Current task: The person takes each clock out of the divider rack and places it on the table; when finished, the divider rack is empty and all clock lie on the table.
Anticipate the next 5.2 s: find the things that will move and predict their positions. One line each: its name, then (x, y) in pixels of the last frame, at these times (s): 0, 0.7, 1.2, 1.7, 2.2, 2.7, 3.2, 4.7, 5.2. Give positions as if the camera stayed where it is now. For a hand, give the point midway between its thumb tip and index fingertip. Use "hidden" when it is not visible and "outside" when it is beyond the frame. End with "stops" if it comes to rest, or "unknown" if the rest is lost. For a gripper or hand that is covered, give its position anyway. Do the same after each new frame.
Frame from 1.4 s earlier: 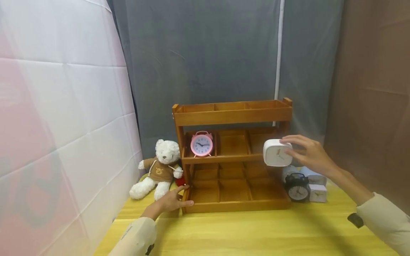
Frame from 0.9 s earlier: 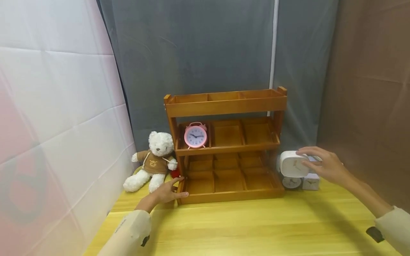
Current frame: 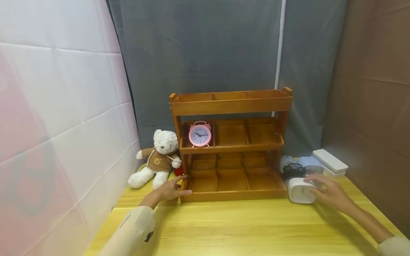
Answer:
pink twin-bell alarm clock: (200, 135) (200, 135) (200, 135) (200, 135) (200, 135) (200, 135) (200, 135) (221, 140) (256, 142)
right hand: (297, 185) (292, 178) (277, 167) (257, 156) (232, 144) (204, 133) (193, 133) (217, 136) (253, 139)

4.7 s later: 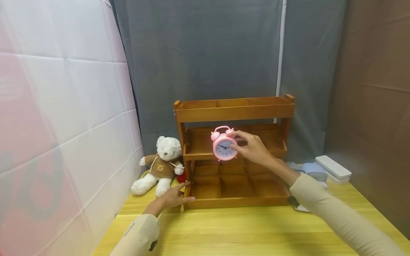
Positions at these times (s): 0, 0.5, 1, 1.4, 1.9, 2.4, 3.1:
pink twin-bell alarm clock: (224, 146) (259, 147) (294, 158) (317, 166) (336, 180) (336, 200) (333, 200)
right hand: (220, 142) (257, 145) (290, 154) (314, 164) (333, 178) (330, 196) (328, 196)

